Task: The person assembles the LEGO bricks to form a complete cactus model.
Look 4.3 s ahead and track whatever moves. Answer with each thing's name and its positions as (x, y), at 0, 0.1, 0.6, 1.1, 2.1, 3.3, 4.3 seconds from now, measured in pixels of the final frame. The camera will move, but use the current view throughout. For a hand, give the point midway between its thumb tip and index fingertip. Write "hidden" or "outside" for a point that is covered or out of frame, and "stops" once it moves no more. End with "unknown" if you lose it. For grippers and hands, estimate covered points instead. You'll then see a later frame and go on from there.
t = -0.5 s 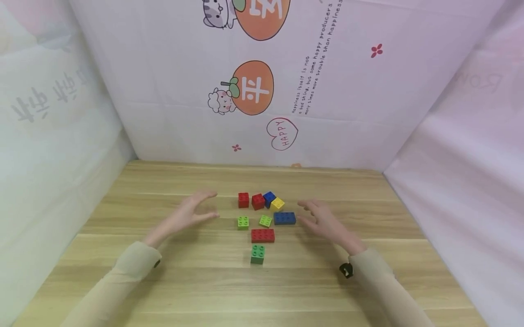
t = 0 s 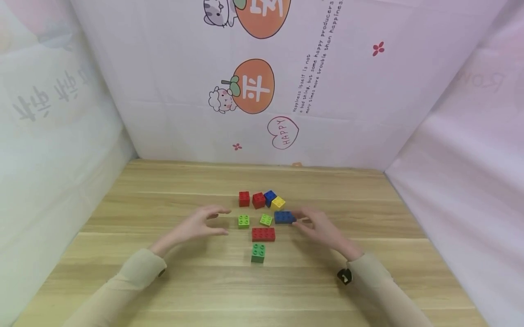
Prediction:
left hand: (235, 222) (237, 225) (246, 237) (253, 247) (262, 251) (260, 251) (259, 247)
right hand: (297, 220) (297, 221) (291, 226) (284, 229) (278, 232) (271, 235) (278, 230)

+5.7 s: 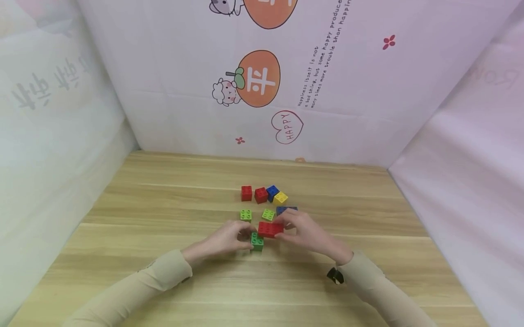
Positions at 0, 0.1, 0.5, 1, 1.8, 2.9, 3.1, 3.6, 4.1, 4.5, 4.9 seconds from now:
right hand: (279, 232) (278, 233) (276, 235) (275, 236) (272, 238) (267, 237) stops

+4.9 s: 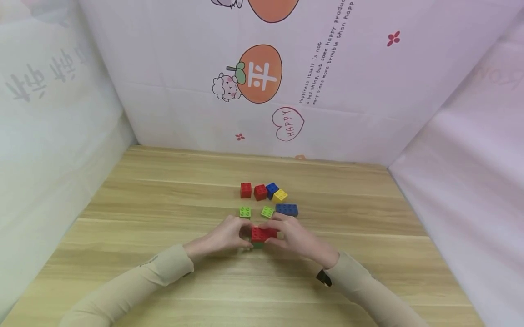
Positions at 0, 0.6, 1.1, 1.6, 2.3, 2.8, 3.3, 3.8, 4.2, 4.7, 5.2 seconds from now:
lime green square brick: (245, 212) (245, 212) (245, 212) (245, 212) (245, 212) (245, 213) (244, 213) (243, 213) (247, 212) (253, 217) (256, 226)
left hand: (260, 240) (259, 241) (259, 240) (250, 218) (249, 213) (249, 214) (250, 214) (249, 213) (252, 213) (257, 219) (262, 226)

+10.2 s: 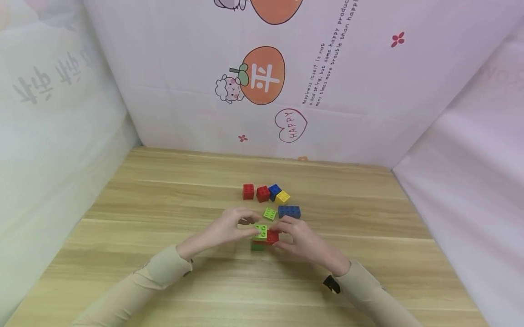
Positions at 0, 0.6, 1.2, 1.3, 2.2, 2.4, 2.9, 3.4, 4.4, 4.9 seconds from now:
dark green square brick: (258, 247) (259, 247) (265, 250) stops
long red brick: (270, 237) (272, 238) (278, 241) stops
lime green square brick: (260, 232) (262, 233) (267, 235) stops
long blue brick: (289, 212) (289, 212) (289, 212) (289, 212) (289, 212) (289, 212) (290, 212) (290, 211) (280, 210) (273, 207)
left hand: (267, 227) (263, 215) (273, 211) (275, 211) (290, 212) (291, 212) (293, 214) (293, 214) (282, 209) (275, 207)
right hand: (276, 239) (279, 239) (285, 242) stops

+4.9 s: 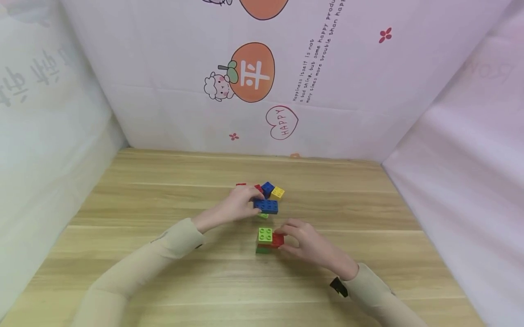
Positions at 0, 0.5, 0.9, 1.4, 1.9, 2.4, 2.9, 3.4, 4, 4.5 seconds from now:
long blue brick: (266, 206) (261, 213) (257, 218) (257, 224) (258, 228) stops
left hand: (268, 206) (262, 213) (259, 218) (259, 224) (260, 228) (262, 229) stops

